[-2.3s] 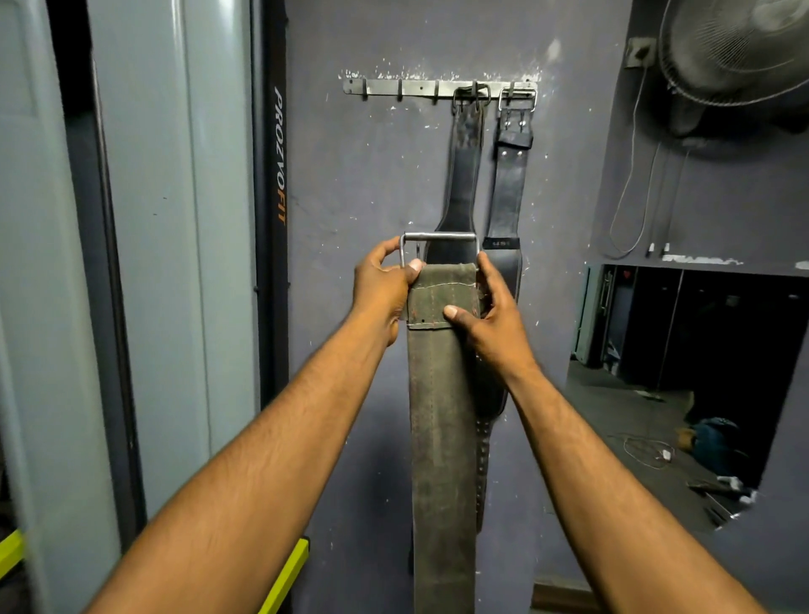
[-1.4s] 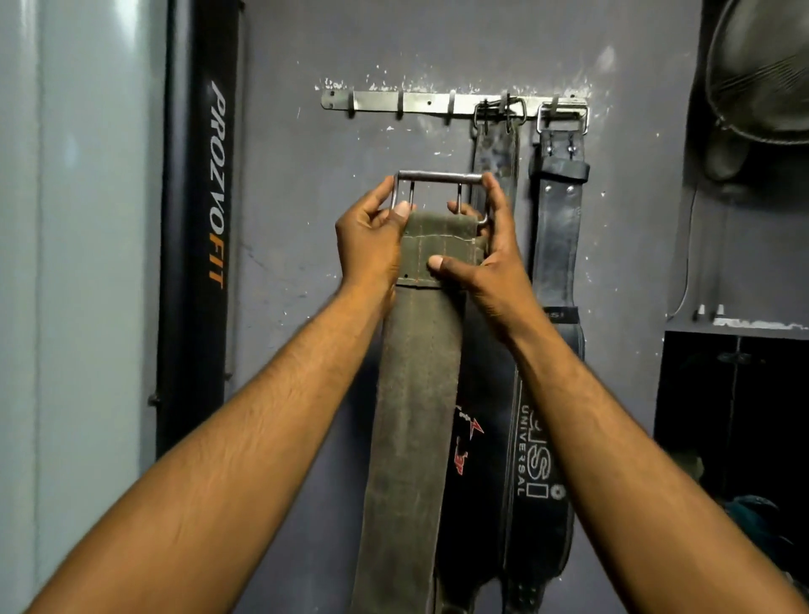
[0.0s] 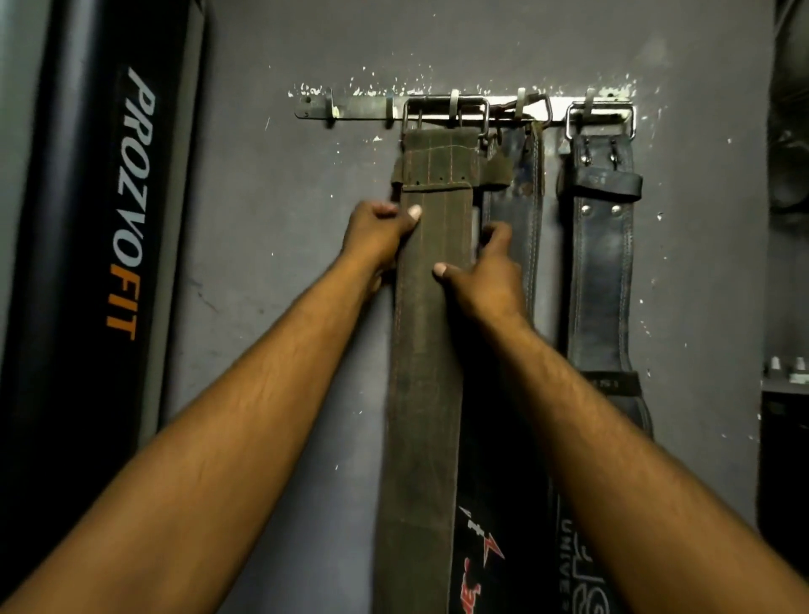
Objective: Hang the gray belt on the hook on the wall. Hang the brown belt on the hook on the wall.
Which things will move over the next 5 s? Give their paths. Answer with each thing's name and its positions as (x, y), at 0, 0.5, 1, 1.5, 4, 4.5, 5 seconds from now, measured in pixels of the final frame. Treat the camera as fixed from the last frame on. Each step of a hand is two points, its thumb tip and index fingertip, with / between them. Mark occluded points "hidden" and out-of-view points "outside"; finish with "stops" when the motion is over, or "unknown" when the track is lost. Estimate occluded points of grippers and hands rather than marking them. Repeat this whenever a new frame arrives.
left hand: (420, 211)/(409, 218) (411, 336)/(414, 340) outside unknown
right hand: (437, 263)/(478, 232) (423, 361)/(443, 352) outside unknown

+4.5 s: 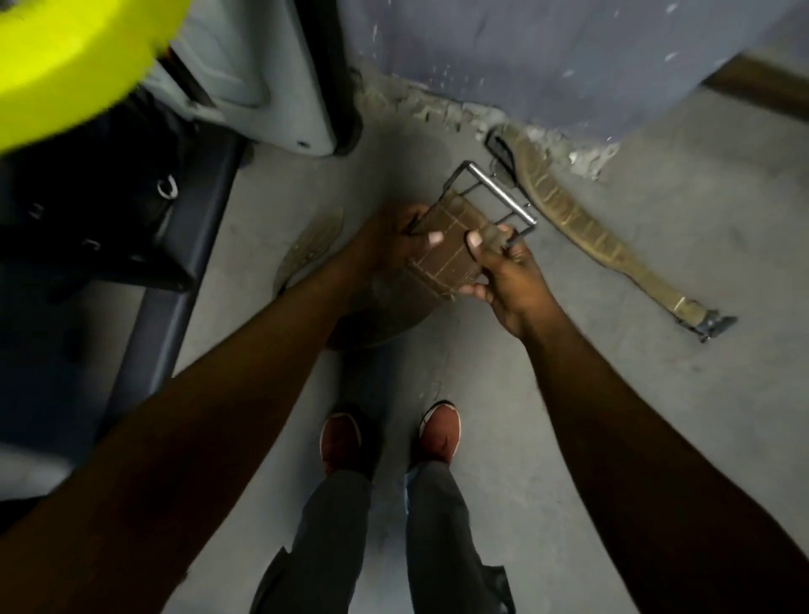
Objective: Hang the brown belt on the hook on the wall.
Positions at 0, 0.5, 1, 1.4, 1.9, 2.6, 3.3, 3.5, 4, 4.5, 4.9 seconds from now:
left hand: (432, 240)/(432, 230) outside unknown

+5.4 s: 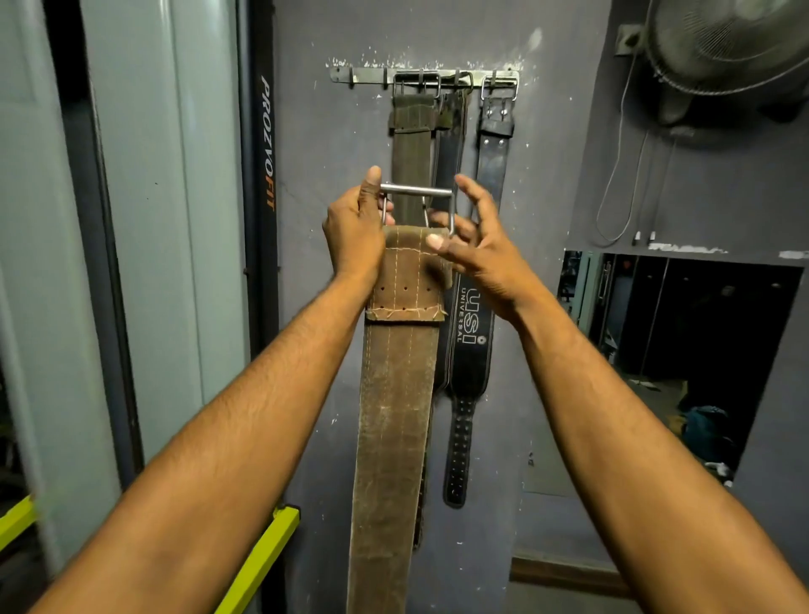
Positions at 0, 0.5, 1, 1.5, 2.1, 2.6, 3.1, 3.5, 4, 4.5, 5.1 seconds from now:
brown leather weightlifting belt: (394, 424) (408, 378) (387, 294) (380, 220) (392, 220) (381, 219) (370, 219) (393, 225) (379, 246) (377, 265) (376, 292)
left hand: (374, 173)/(390, 206) (384, 204)/(383, 190) (368, 175)/(359, 149) (370, 97)/(362, 73) (369, 94)/(365, 78) (368, 97)/(365, 80) (368, 96)/(363, 80) (375, 107)/(365, 89) (370, 157)/(371, 164) (369, 239)/(368, 241) (361, 355)/(358, 356)
right hand: (430, 245)/(456, 184) (438, 231)/(454, 193) (399, 172)/(418, 138) (398, 95)/(416, 67) (387, 84)/(399, 73) (381, 94)/(394, 85) (380, 100)/(395, 87) (382, 119)/(402, 96) (380, 170)/(386, 176) (375, 237)/(384, 237) (385, 362)/(395, 368)

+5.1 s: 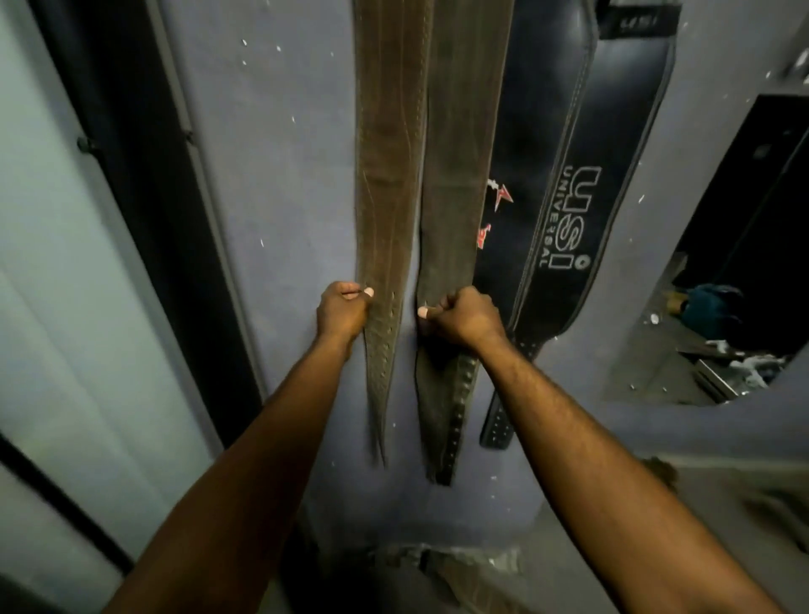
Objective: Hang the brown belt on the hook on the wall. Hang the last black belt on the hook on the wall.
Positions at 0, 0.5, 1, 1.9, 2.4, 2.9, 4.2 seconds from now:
black USI belt with tan lining: (470, 586) (470, 586) (470, 586) outside outside outside outside
left hand: (373, 295)/(367, 295) (473, 572)/(471, 567) outside outside outside outside outside
right hand: (418, 309)/(434, 316) (512, 569)/(514, 578) outside outside outside outside outside

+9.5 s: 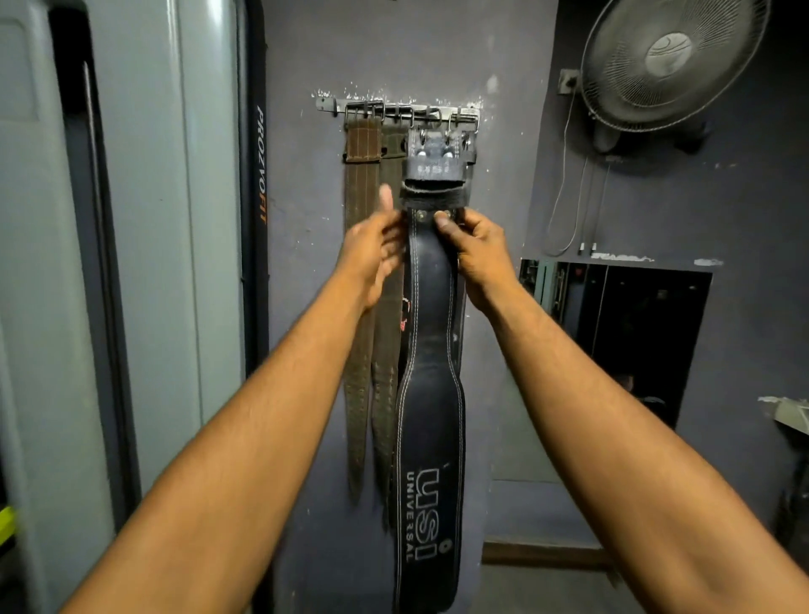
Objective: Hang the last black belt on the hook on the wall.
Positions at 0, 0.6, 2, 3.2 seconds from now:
black USI belt with tan lining: (431, 386) (431, 417) (334, 293) (331, 244)
left hand: (394, 200)/(412, 221) (423, 195)/(403, 178) (338, 181)/(332, 168) (327, 142)/(321, 138)
right hand: (435, 224)/(430, 218) (434, 270)/(432, 264) (361, 174)/(363, 181) (339, 148)/(348, 134)

